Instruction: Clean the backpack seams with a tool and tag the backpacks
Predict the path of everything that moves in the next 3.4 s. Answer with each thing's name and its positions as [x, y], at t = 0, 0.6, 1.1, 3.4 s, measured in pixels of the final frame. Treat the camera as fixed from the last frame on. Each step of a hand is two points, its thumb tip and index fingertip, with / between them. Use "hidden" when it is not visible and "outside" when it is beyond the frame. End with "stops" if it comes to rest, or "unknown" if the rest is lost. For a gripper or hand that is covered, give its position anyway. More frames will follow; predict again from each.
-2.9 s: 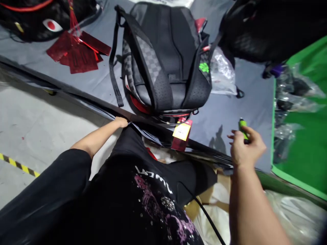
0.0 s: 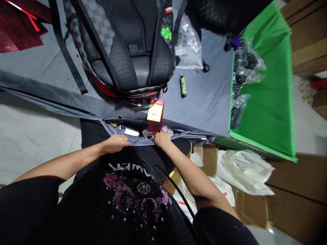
left hand: [125, 144]/[128, 147] [125, 145]/[130, 146] [112, 121]/[111, 117] [86, 129]/[87, 119]
right hand: [149, 135]/[149, 137] [132, 139]/[131, 137] [134, 138]/[130, 139] [106, 133]/[107, 132]

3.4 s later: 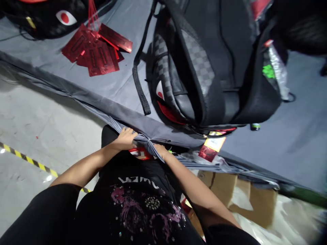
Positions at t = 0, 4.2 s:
left hand: [135, 145]/[135, 135] [96, 122]/[98, 123]
right hand: [149, 150]/[149, 149] [146, 148]/[140, 148]

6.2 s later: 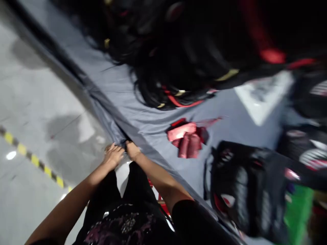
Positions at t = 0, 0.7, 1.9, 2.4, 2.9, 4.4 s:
black checkered shark backpack: [248, 191] [248, 191] [250, 185] [248, 188] [244, 183] [239, 175]
small thread snips: hidden [249, 234] outside outside outside [313, 211]
left hand: [122, 157]/[126, 154] [249, 231]/[240, 231] [326, 231]/[319, 227] [323, 229]/[318, 224] [320, 215]/[322, 212] [322, 207]/[321, 208]
right hand: [127, 145]/[128, 145] [248, 240]/[247, 232] outside outside outside [315, 215]/[309, 208]

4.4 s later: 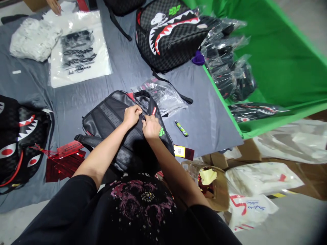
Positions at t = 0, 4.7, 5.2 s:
black checkered shark backpack: [125, 133] [130, 56] [130, 56]
left hand: [140, 112]/[142, 113] [60, 201]/[55, 200] unknown

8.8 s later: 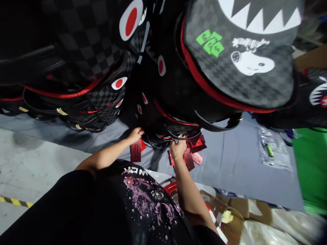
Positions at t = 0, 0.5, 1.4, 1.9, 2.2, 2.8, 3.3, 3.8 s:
red tag with yellow label: [135, 150] [135, 140] [136, 138] [133, 136] [130, 140] stops
left hand: [142, 132]/[143, 133] [131, 129]/[133, 131] [136, 134]/[142, 130] [136, 129]/[139, 130] [140, 135]/[140, 137] [138, 135]/[138, 137] stops
right hand: [174, 141]/[178, 132] [142, 139]/[142, 132] [145, 143]/[143, 142] [142, 141]/[142, 141] [141, 138]/[142, 139] [141, 132]/[142, 135] stops

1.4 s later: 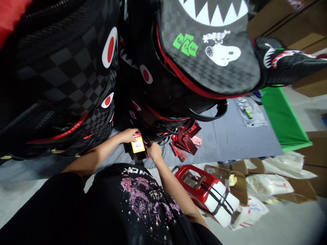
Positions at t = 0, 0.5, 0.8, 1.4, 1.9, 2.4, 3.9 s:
red tag with yellow label: [137, 144] [135, 144] [133, 149] [134, 149] [133, 151] [135, 150] [140, 150]
left hand: [137, 142]/[141, 135] [136, 136]/[138, 136] [141, 141]/[141, 143] stops
right hand: [148, 146]/[145, 146] [144, 145]/[144, 145] [142, 143]/[144, 144] [141, 138]/[142, 140] [140, 138]/[141, 140] [140, 138]/[140, 140] [142, 138]/[143, 140]

